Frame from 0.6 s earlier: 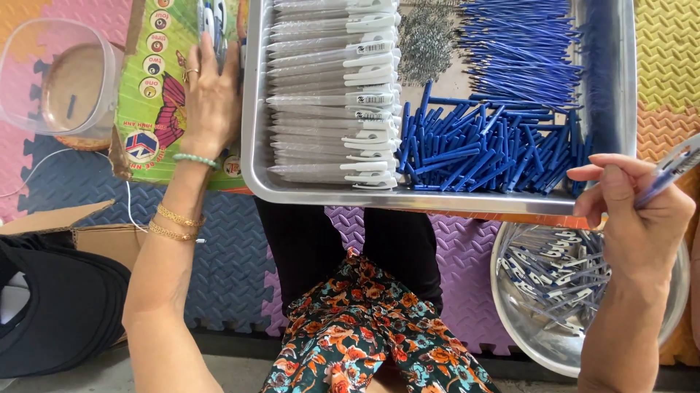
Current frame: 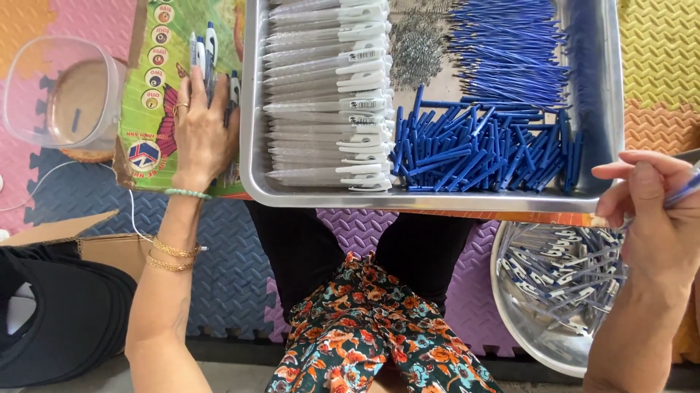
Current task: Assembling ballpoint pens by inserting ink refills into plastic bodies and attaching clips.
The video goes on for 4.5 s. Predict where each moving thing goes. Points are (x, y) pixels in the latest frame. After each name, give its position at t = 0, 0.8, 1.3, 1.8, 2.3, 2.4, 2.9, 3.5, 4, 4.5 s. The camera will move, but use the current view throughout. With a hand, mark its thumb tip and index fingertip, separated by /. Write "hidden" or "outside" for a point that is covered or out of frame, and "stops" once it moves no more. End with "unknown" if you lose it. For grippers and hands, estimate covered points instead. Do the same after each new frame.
blue and white ballpoint pen: (684, 191) (681, 173) (669, 168) (471, 135) (445, 98) (462, 100) (636, 138) (577, 151) (568, 181) (631, 164)
ballpoint pen with clear barrel and white clip: (201, 63) (208, 68) (203, 98) hidden hidden outside (468, 148) (448, 133) (447, 128) (442, 150)
blue plastic pen plunger: hidden hidden hidden hidden (421, 109) (441, 107) (453, 93) (451, 84) (453, 74) (482, 82)
left hand: (236, 111)/(224, 75) (230, 106)/(213, 77) (190, 100)/(185, 77) (341, 140)/(340, 117) (364, 202)/(365, 201) (362, 198)/(375, 154) (417, 182)/(431, 145) (419, 171)/(433, 129) (425, 170)/(432, 122) (422, 182)/(447, 145)
right hand: (643, 166)/(631, 157) (629, 161)/(616, 153) (613, 160)/(599, 153) (442, 157)/(410, 146) (426, 138)/(393, 123) (439, 136)/(419, 116) (580, 141)/(504, 155) (459, 145)/(483, 135) (448, 145)/(477, 137) (544, 100)/(523, 106)

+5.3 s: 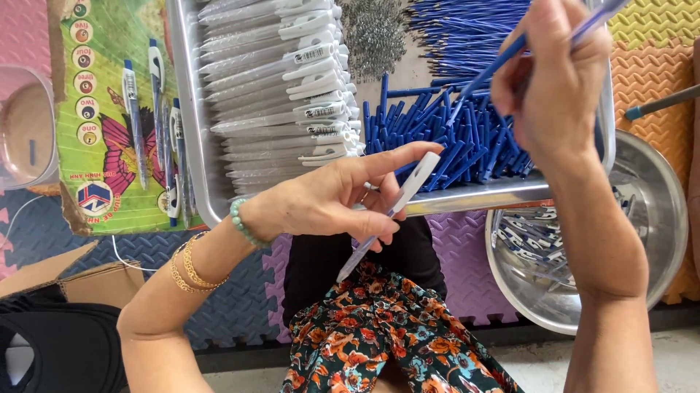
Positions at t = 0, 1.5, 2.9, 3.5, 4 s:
blue and white ballpoint pen: (591, 22) (549, 72) (547, 80) (521, 37) (502, 37)
ballpoint pen with clear barrel and white clip: (389, 216) (392, 98) hidden hidden hidden
left hand: (390, 232)/(433, 146) (369, 75)/(374, 84) (403, 115)/(400, 112) (372, 30)/(367, 47) (367, 38)/(375, 21)
right hand: (542, 5)/(524, 54) (484, 114)/(467, 113) (483, 113)/(472, 112) (505, 52)/(504, 52) (492, 50)/(500, 48)

